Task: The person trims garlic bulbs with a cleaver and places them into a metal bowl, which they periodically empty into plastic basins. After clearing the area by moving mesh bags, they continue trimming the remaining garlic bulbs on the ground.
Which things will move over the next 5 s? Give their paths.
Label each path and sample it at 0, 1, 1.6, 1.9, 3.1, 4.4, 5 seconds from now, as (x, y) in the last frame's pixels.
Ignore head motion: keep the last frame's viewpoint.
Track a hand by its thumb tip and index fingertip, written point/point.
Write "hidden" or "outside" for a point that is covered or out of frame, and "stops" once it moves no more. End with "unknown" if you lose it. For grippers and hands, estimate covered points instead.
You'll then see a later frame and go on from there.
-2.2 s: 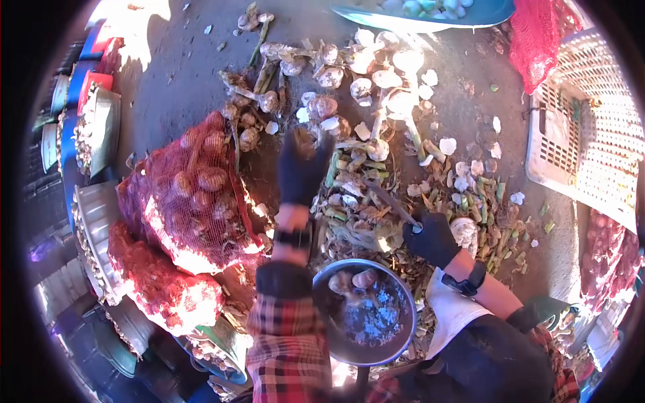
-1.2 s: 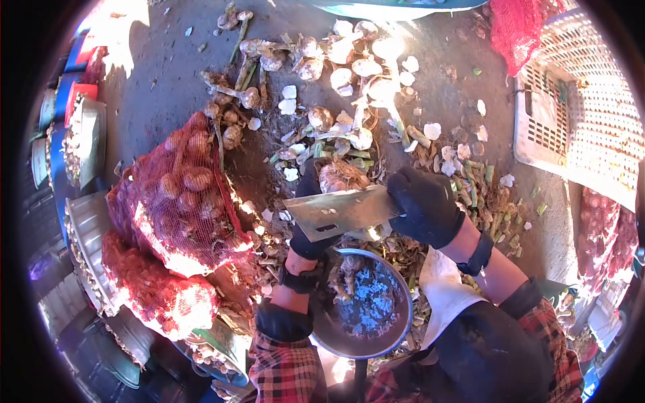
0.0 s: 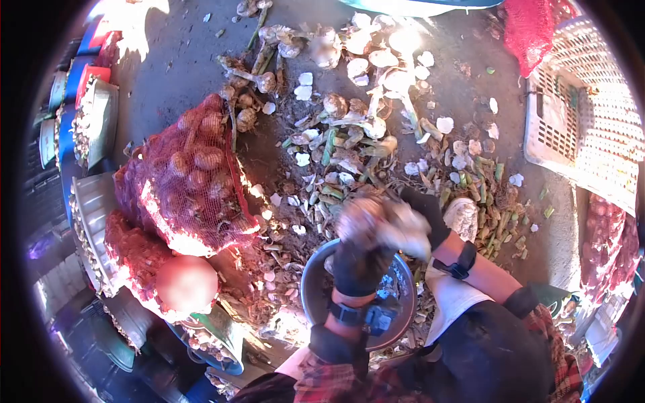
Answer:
steel cleaver: (388, 199) (349, 171) (430, 154) (387, 155) (364, 183) (382, 175) (400, 136)
garlic bulb: (363, 220) (370, 271) (370, 271) hidden hidden hidden hidden
garlic bulb: (336, 105) (354, 151) (339, 186) (319, 185) hidden hidden hidden
garlic bulb: (374, 127) (374, 127) (374, 127) (374, 127) (365, 163) (316, 181) (383, 249)
left hand: (373, 234)/(365, 209) (362, 185)/(344, 146) (367, 208)/(341, 164) (328, 186)/(328, 170) (372, 195)/(358, 162) (329, 177)/(325, 169) (386, 267)/(387, 238)
right hand: (392, 211)/(398, 204) (397, 181)/(401, 166) (433, 166)/(441, 168) (400, 185)/(407, 188) (401, 197)/(408, 186) (398, 201)/(405, 200) (415, 163)/(424, 158)

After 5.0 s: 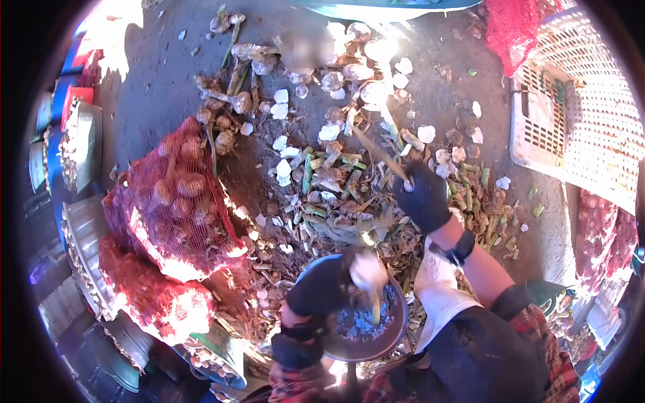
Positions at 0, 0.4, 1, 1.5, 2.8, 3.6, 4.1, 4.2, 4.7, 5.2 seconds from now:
steel cleaver: (379, 153) (372, 105) (336, 229) (389, 171) (341, 162) (362, 192) (359, 188) (367, 183) (365, 58) (356, 202)
garlic bulb: (375, 93) (373, 96) (342, 198) (361, 249) (362, 270) stops
garlic bulb: (358, 73) (358, 73) (358, 73) (358, 73) (321, 164) (362, 254) (307, 219) (307, 225) (325, 278) (325, 278)
large garlic bulb: (379, 49) (379, 49) (379, 49) (379, 49) (379, 49) (379, 49) (379, 49) (379, 49) (382, 52) (332, 186)
left hand: (370, 290)/(369, 260) (343, 191)/(334, 175) (357, 232)/(348, 210) (386, 267)/(365, 231) (327, 161)/(329, 153) (370, 271)/(363, 232) (292, 226)/(305, 207) (292, 239)/(309, 220) (340, 223)/(329, 199) (337, 190)/(326, 170)
right hand: (395, 180)/(404, 174) (383, 134)/(390, 130) (383, 227)/(387, 214) (411, 200)/(418, 190) (352, 197)/(360, 184) (401, 204)/(404, 193) (373, 210)/(378, 208) (383, 209)/(388, 207) (382, 86)/(397, 77) (371, 222)/(381, 205)

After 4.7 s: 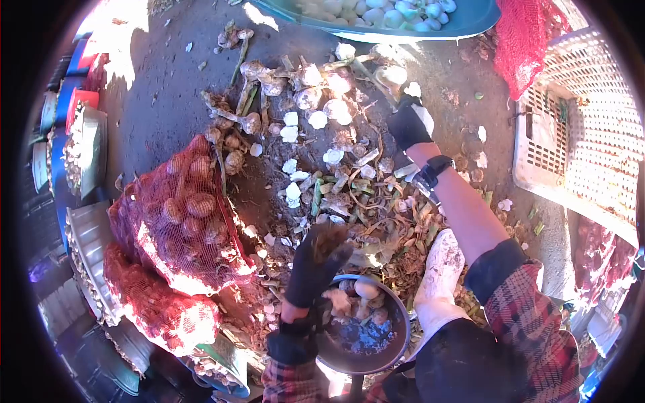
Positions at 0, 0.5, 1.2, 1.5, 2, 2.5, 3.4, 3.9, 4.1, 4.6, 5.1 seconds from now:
steel cleaver: (375, 83) (366, 232) (359, 271) (381, 215) (356, 228) (369, 242) (403, 187) (210, 56) (185, 50) (250, 73) (323, 175)
large garlic bulb: (392, 77) (342, 213) (351, 248) (341, 268) (294, 245) (384, 314) stops
left hand: (351, 251)/(340, 228) (347, 219)/(336, 198) (371, 287)/(357, 253) (356, 294)/(340, 262) (295, 266)/(289, 247) (342, 322)/(347, 284) (299, 167)/(286, 142) (187, 178)/(165, 169) (186, 178)/(162, 170) (187, 176)/(165, 165) (193, 167)/(173, 151)
right hand: (391, 111)/(406, 102) (379, 251)/(389, 235) (387, 263)/(388, 246) (407, 233)/(411, 224) (378, 253)/(382, 246) (387, 255)/(391, 251) (409, 205)/(416, 207) (212, 59)/(206, 48) (206, 50)/(202, 42) (265, 72)/(262, 57) (352, 170)/(330, 156)

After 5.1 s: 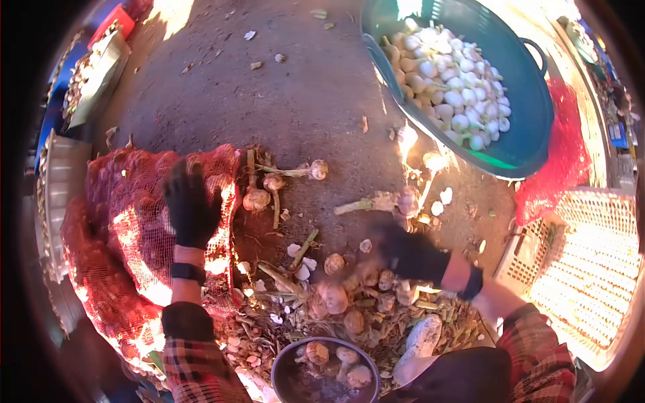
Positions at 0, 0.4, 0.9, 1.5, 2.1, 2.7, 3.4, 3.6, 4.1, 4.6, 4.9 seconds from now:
steel cleaver: (358, 257) (379, 164) (400, 251) (389, 354) (331, 399) (360, 321) (360, 350) (360, 360) (347, 358) (364, 335) (362, 365)
large garlic bulb: (332, 296) (332, 289) (336, 290) (339, 361) (331, 363) (355, 392) (283, 364) (308, 368) outside (299, 382) (299, 382)
garlic bulb: hidden (323, 343) (323, 343) (323, 343) (323, 343) (323, 343) (323, 343) (323, 343) (323, 343) (319, 312) (338, 351)
garlic bulb with stalk: (256, 199) (254, 206) (255, 242) stops
garlic bulb with thin stalk: (319, 169) (319, 186) (327, 250) stops
garlic bulb with thick stalk: (406, 204) (402, 200) (392, 236) (394, 233) stops
left hand: (218, 187)/(202, 159) (308, 207)/(307, 178) (335, 308)/(335, 280) (361, 390)/(324, 362) (353, 385)/(321, 375) outside/(363, 391) (294, 395)/(288, 371) (317, 396)/(312, 369) outside (317, 321)/(319, 298) (351, 366)/(340, 338)
right hand: (386, 261)/(372, 243) (397, 179)/(401, 174) (407, 271)/(409, 260) (370, 390)/(368, 377) (370, 389)/(373, 385) (385, 332)/(390, 327) (373, 365)/(377, 362) (363, 371)/(369, 365) (368, 366)/(370, 360) (375, 355)/(379, 349) (381, 371)/(389, 362)

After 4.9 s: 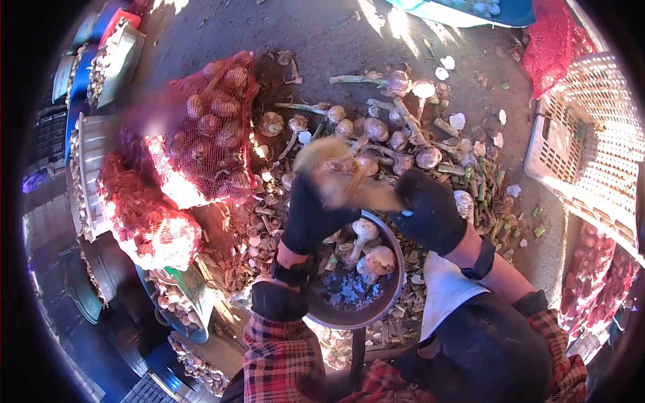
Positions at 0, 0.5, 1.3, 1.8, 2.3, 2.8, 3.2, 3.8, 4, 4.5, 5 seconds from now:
steel cleaver: (363, 193) (357, 226) (360, 224) (358, 174) (356, 207) (365, 203) (350, 195) (353, 219) (401, 166) (375, 191) (418, 137)
garlic bulb: (336, 179) (354, 193) (349, 210) (289, 203) (335, 259) (347, 255) (347, 255) (347, 255) (347, 255) hidden hidden
small garlic bulb: (288, 180) (288, 180) (288, 180) (288, 180) (288, 180) (280, 174) (294, 183) (351, 202) (319, 202) (336, 225) hidden
left hand: (356, 210)/(338, 165) (344, 216)/(356, 202) (379, 242)/(368, 209) (284, 210)/(289, 194) (312, 262)/(326, 235) (292, 170)/(283, 180) (305, 186)/(285, 160) (360, 227)/(354, 207) (341, 203)/(325, 182) (346, 227)/(341, 210) (385, 229)/(378, 201)
right hand: (389, 207)/(396, 191) (395, 212)/(399, 197) (393, 211)/(400, 197) (376, 202)/(383, 200) (378, 226)/(384, 215) (383, 217)/(389, 215) (379, 210)/(387, 200) (389, 203)/(393, 191) (409, 184)/(415, 180) (389, 213)/(396, 206) (418, 161)/(433, 152)

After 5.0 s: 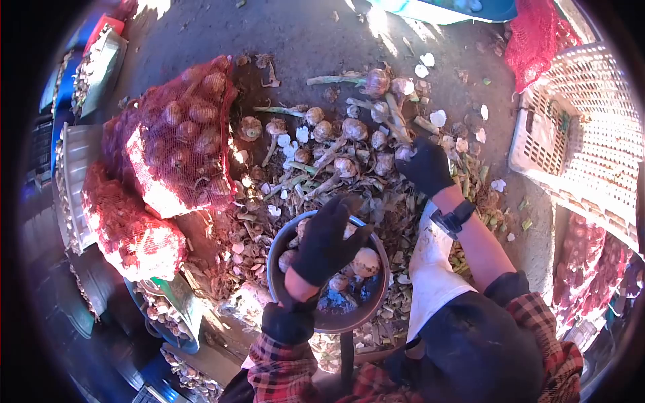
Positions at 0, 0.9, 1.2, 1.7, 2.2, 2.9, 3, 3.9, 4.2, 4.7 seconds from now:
steel cleaver: (398, 136) (323, 242) (338, 241) (380, 150) (360, 194) (386, 155) (360, 176) (389, 161) (370, 154) (360, 145)
large garlic bulb: (406, 153) (330, 196) (335, 208) (270, 205) (319, 263) (330, 252) stops
garlic bulb: (346, 167) (346, 167) (346, 167) (346, 167) (346, 167) (333, 162) (323, 171) (349, 233) (293, 195) (303, 261)
left hand: (367, 231)/(357, 202) (344, 242)/(330, 201) (349, 233)/(336, 193) (294, 210)/(270, 184) (312, 271)/(327, 228) (339, 162)/(328, 148) (340, 182)/(326, 157) (375, 255)/(354, 208) (301, 198)/(290, 176) (313, 274)/(316, 236)
right hand: (399, 160)/(413, 150) (376, 225)/(378, 206) (373, 220)/(378, 198) (395, 177)/(401, 176) (371, 206)/(377, 202) (394, 185)/(402, 183) (389, 200)/(396, 189) (403, 172)/(407, 171) (381, 187)/(386, 186) (383, 169)/(394, 160)

